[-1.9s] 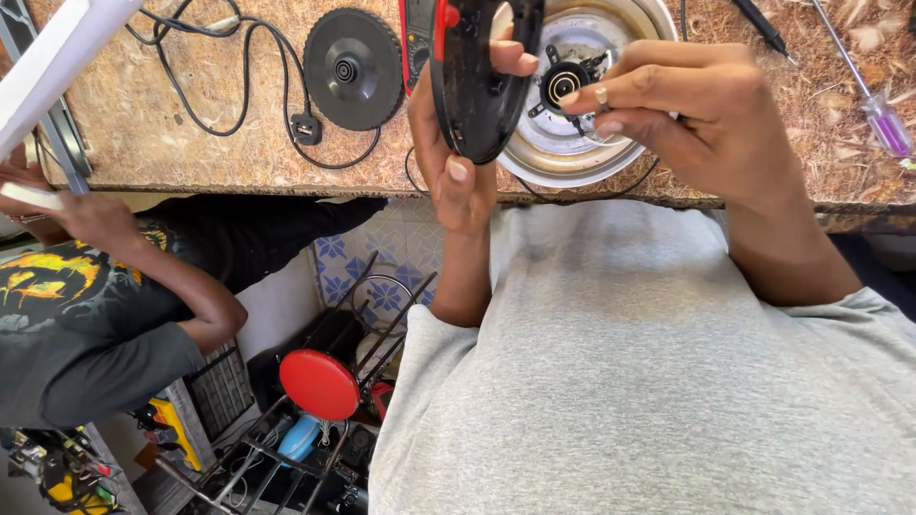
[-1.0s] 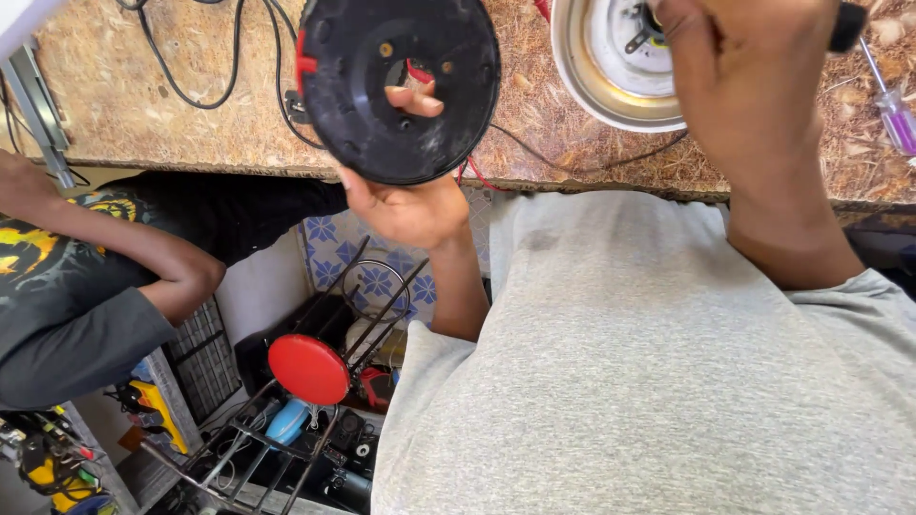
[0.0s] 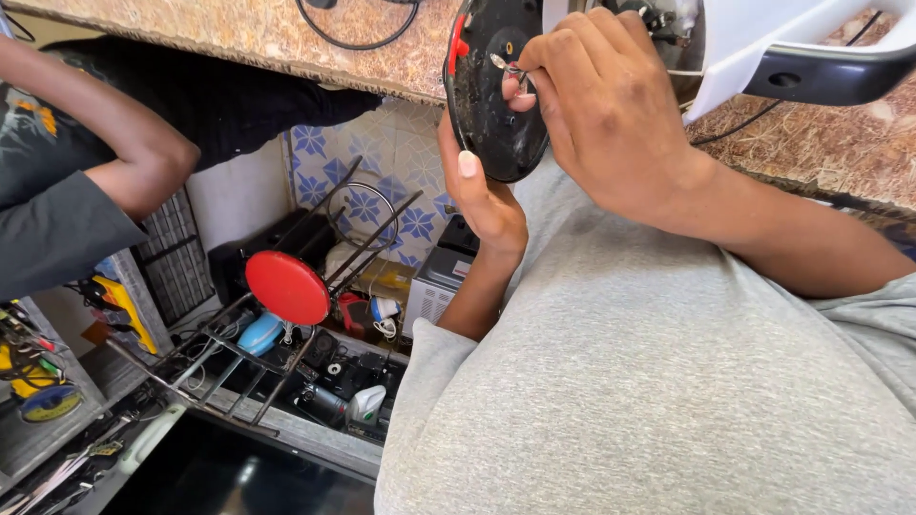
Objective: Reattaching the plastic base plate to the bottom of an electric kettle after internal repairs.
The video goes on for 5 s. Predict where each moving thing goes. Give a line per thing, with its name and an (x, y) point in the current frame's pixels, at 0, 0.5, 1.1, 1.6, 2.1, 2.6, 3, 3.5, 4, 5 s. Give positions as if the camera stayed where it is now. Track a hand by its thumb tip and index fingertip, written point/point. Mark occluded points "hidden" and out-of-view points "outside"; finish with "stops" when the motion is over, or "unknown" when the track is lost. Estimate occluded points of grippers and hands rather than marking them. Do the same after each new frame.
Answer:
black round plastic base plate: (495, 86) (481, 99) (485, 108) (506, 125) (531, 125) (538, 135) (545, 137) (552, 136) (547, 130) (579, 111)
white electric kettle: (723, 40) (690, 44) (669, 52) (663, 55) (666, 59) (666, 64) (666, 63) (660, 66) (662, 63) (686, 57)
left hand: (467, 157)/(495, 92) (460, 146)/(470, 86) (459, 141)/(445, 76) (476, 137)/(469, 65) (509, 134)/(496, 70) (517, 110)/(509, 77) (516, 112)/(510, 81) (523, 112)/(513, 79) (521, 108)/(509, 74) (525, 110)/(522, 74)
right hand: (537, 65)/(535, 75) (510, 60)/(512, 73) (515, 71)/(508, 76) (537, 111)/(525, 87) (544, 80)/(541, 89) (546, 106)/(536, 99) (563, 95)/(533, 85) (543, 94)/(546, 105) (540, 85)/(550, 99) (669, 175)/(695, 96)

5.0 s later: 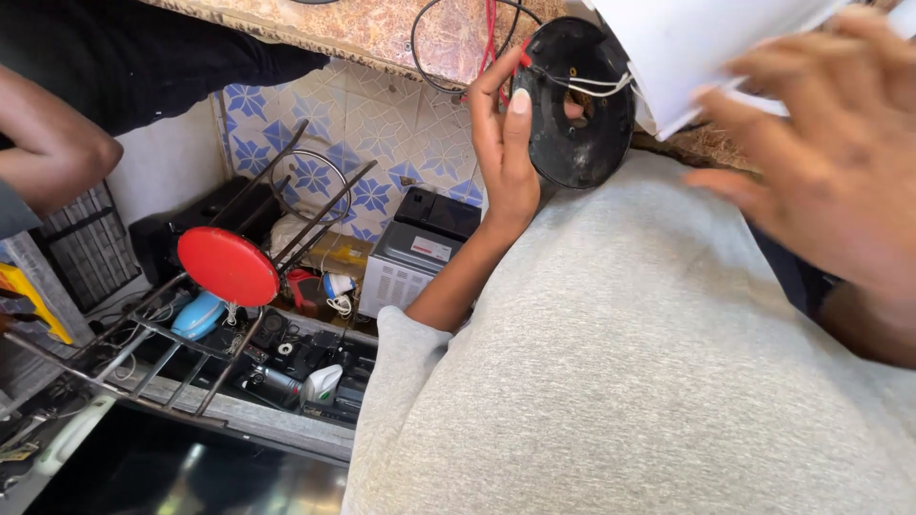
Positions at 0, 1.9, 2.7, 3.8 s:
black round plastic base plate: (577, 103) outside outside outside
white electric kettle: (701, 50) (915, 124) (872, 167) outside
left hand: (518, 99)/(513, 55) outside outside outside
right hand: (672, 180)/(706, 95) outside (896, 207)/outside outside

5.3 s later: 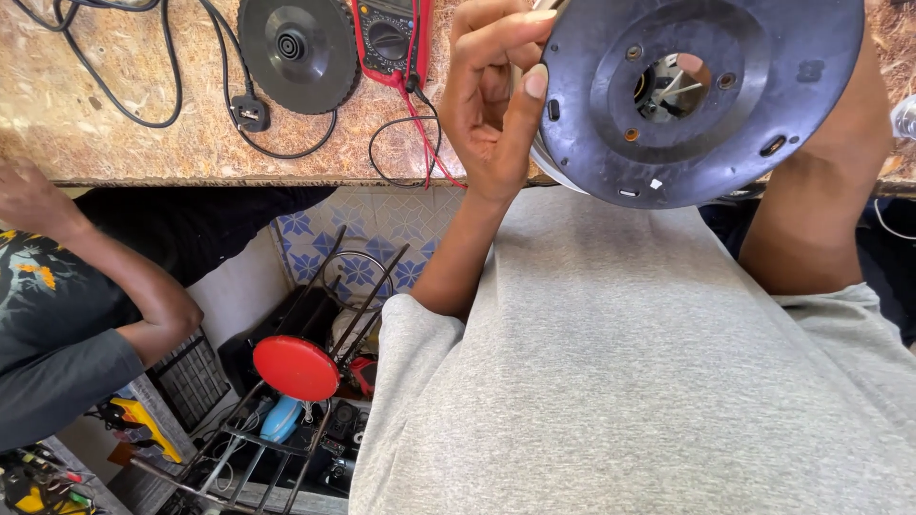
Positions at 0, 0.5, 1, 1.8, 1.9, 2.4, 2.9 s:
black round plastic base plate: (687, 86) (694, 84) (657, 76) (697, 69) (711, 54) (716, 41) (648, 95)
white electric kettle: (572, 169) (578, 172) (576, 172) (559, 147) (570, 142) (570, 137) (598, 199)
left hand: (536, 74)/(543, 28) (538, 82)/(554, 44) (505, 85)/(514, 47) (493, 98)/(509, 7) (493, 96)/(510, 5) (494, 79)/(517, 7) (498, 64)/(542, 12)

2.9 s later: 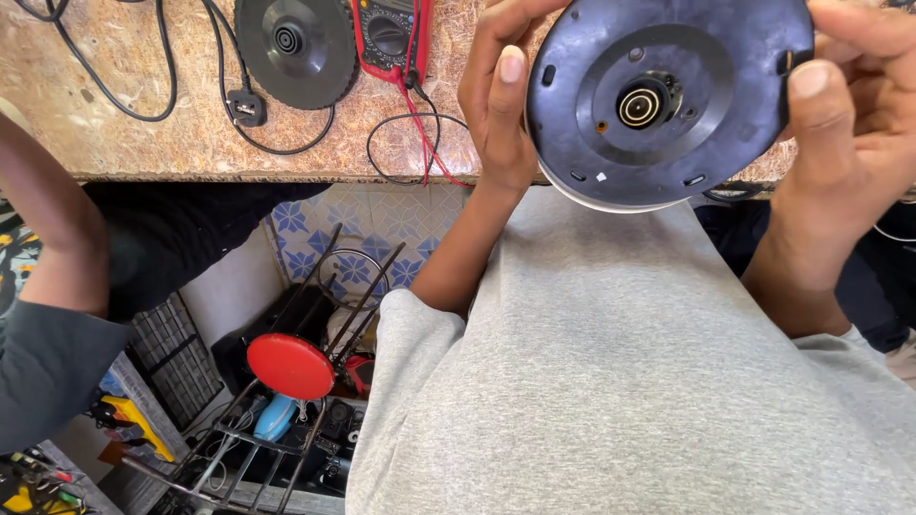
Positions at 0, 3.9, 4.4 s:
black round plastic base plate: (661, 93) (747, 119) (728, 128)
white electric kettle: (608, 197) (635, 190) (700, 136)
left hand: (509, 58)/(555, 6) (603, 79)/(628, 17) (603, 80)/(632, 36)
right hand: (810, 66)/(822, 20) (873, 113)/(893, 85) (840, 146)/(868, 127)

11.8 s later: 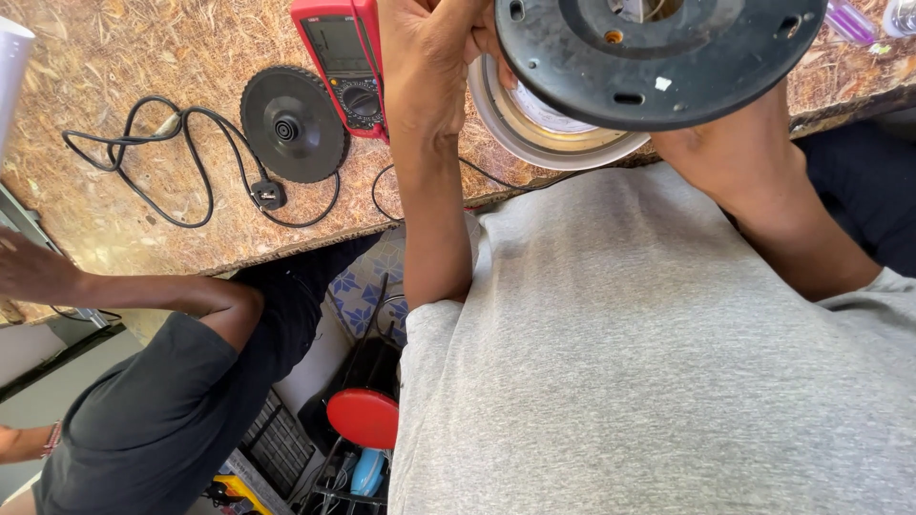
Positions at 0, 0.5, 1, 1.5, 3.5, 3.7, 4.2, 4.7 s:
black round plastic base plate: (655, 40) (658, 44) (665, 46) (668, 45) (641, 43) (633, 43) (606, 65) (570, 70)
left hand: outside/(487, 45) (488, 10)/(487, 27) (479, 40)/(486, 41) (485, 25)/(509, 43) unknown
right hand: (646, 85)/(653, 64) (660, 88)/(677, 106) (642, 103)/(663, 56) (670, 82)/(697, 69) (660, 98)/(654, 68) (653, 91)/(643, 64) (645, 105)/(632, 61) (649, 111)/(653, 47)

